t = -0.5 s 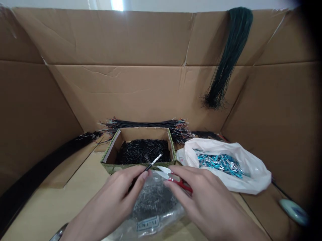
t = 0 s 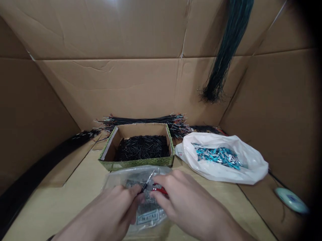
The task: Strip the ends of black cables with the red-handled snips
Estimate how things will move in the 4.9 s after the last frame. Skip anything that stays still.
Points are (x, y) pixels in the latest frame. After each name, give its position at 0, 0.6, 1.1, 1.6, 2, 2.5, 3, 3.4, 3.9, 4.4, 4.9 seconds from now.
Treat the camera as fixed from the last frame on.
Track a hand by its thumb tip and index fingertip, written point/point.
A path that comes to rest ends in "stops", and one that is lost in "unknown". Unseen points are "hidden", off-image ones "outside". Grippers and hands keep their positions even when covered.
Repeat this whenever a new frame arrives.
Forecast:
black cable: (143, 188) (135, 198) (135, 197) (136, 192) (135, 186) (141, 194) (139, 189) (144, 190) (138, 183) (142, 186) (142, 188)
red-handled snips: (158, 189) (150, 198) (152, 196) (155, 201) (164, 199) (157, 201) (158, 194) (155, 193) (161, 196) (155, 195) (151, 192)
left hand: (140, 196)/(137, 214) (134, 204)/(133, 221) (135, 201)/(136, 218) (138, 192)/(137, 206) (136, 193)/(136, 210) (141, 199)/(137, 219) (140, 191)/(139, 208) (144, 193)/(140, 211) (139, 187)/(140, 198) (143, 191)/(135, 213) (143, 193)/(137, 212)
right hand: (156, 190)/(158, 197) (147, 202)/(147, 209) (149, 200)/(150, 201) (154, 201)/(153, 204) (158, 202)/(156, 199) (154, 203)/(153, 208) (153, 197)/(154, 198) (154, 197)/(154, 205) (159, 197)/(158, 197) (156, 201)/(154, 199) (158, 205)/(151, 209)

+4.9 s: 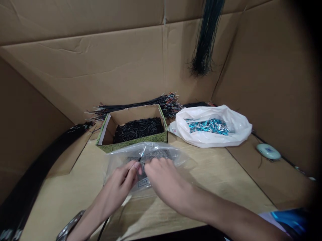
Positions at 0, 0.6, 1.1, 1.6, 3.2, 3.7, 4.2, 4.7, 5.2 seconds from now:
black cable: (138, 161) (140, 162) (138, 165) (141, 167) (144, 160) (147, 166) (147, 169) (151, 161) (146, 159)
red-handled snips: (148, 163) (150, 166) (157, 165) (155, 171) hidden hidden (215, 177) (177, 154) (174, 145)
left hand: (140, 164)/(137, 179) (142, 164)/(141, 180) (140, 165)/(142, 179) (141, 166)/(142, 182) (145, 160)/(153, 173) (148, 166)/(156, 180) (151, 170)/(157, 181) (153, 168)/(163, 154) (149, 163)/(159, 150)
right hand: (155, 171)/(149, 175) (155, 174)/(149, 170) (157, 166)/(156, 168) (159, 171)/(154, 168) unknown

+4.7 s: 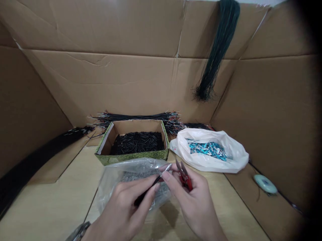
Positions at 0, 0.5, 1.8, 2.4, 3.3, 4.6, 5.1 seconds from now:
black cable: (156, 181) (151, 178) (150, 167) (150, 170) (152, 172) (152, 168) (152, 171)
red-handled snips: (185, 177) (181, 167) (173, 164) (177, 177) (176, 177) (172, 172) (187, 173)
blue and silver foil scrap: hidden hidden (158, 157) (158, 161) stops
left hand: (157, 189)/(168, 175) (153, 183)/(165, 171) (153, 170)/(159, 181) (152, 175)/(155, 183) (153, 178)/(156, 182) (152, 172)/(152, 186) (152, 176)/(155, 186)
right hand: (164, 170)/(161, 176) (161, 168)/(162, 176) (166, 166)/(159, 162) (167, 177)/(156, 169) (169, 178)/(158, 171) (158, 169)/(157, 179) (167, 168)/(167, 165)

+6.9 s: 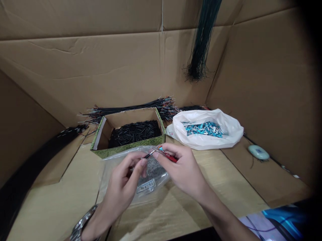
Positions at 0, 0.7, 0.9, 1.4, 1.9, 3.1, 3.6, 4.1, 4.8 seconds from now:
black cable: (146, 157) (147, 161) (150, 161) (144, 159) (140, 164) (129, 166) (133, 148) (131, 137) (141, 143)
red-handled snips: (168, 156) (168, 156) (167, 156) (209, 128) (174, 173) (157, 159) (161, 137) (140, 158) (166, 127)
blue and silver foil scrap: (161, 149) (160, 150) (160, 150) (207, 125) hidden hidden hidden hidden hidden
left hand: (144, 161)/(148, 157) (151, 166)/(155, 162) (151, 166)/(156, 174) (147, 160)/(154, 160) (140, 168)/(144, 182) (130, 169)/(134, 179) (136, 151)/(142, 166) (134, 139)/(134, 156) (142, 146)/(147, 157)
right hand: (153, 155)/(155, 162) (154, 160)/(148, 156) (157, 156)/(148, 152) (205, 126)/(206, 124) (167, 173)/(164, 171) (147, 162)/(147, 161) (137, 139)/(146, 148) (147, 151)/(129, 132) (148, 131)/(157, 141)

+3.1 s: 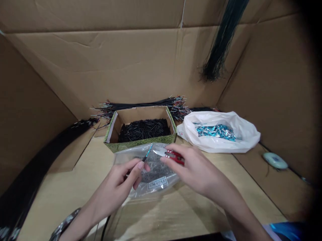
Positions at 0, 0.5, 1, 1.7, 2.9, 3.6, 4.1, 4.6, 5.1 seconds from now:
black cable: (143, 160) (154, 142) (150, 131) (159, 138) (155, 135) (149, 134) (159, 142) (159, 140) (157, 137)
red-handled snips: (172, 156) (185, 133) (161, 152) (187, 123) (180, 124) (166, 138) (190, 125) (189, 127) (183, 127)
left hand: (145, 163)/(147, 173) (156, 145)/(159, 161) (152, 133)/(151, 150) (160, 141)/(163, 153) (154, 143)/(159, 136) (147, 136)/(150, 154) (161, 147)/(167, 146) (159, 142)/(165, 151) (156, 138)/(160, 153)
right hand: (162, 157)/(161, 157) (161, 132)/(168, 143) (165, 147)/(152, 125) (168, 126)/(176, 137) (162, 125)/(165, 131) (153, 145)/(158, 149) (169, 127)/(182, 140) (172, 130)/(181, 139) (170, 129)/(173, 135)

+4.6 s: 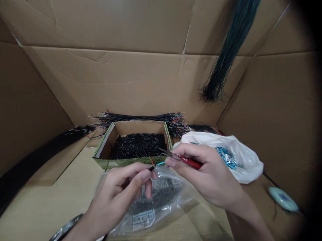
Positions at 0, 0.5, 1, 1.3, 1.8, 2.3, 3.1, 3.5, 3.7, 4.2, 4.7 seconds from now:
black cable: (150, 169) (149, 165) (144, 163) (148, 167) (150, 168) (151, 168) (150, 170) (149, 168) (150, 169) (149, 171) (153, 208)
red-handled snips: (184, 159) (178, 156) (191, 163) (183, 172) (180, 170) (182, 169) (181, 164) (177, 168) (175, 174) (181, 153) (194, 212)
left hand: (149, 171)/(156, 183) (147, 166)/(151, 183) (143, 167)/(146, 176) (147, 173)/(150, 172) (148, 174)/(152, 173) (149, 175)/(153, 173) (150, 174)/(155, 176) (149, 176)/(154, 172) (149, 176)/(153, 178) (149, 173)/(150, 190) (156, 206)/outside
right hand: (165, 160)/(174, 172) (164, 158)/(166, 164) (173, 171)/(167, 159) (170, 176)/(165, 167) (170, 172)/(169, 168) (170, 172)/(169, 166) (166, 168)/(167, 179) (164, 172)/(163, 170) (165, 173)/(166, 173) (170, 162)/(170, 158) (162, 228)/(162, 217)

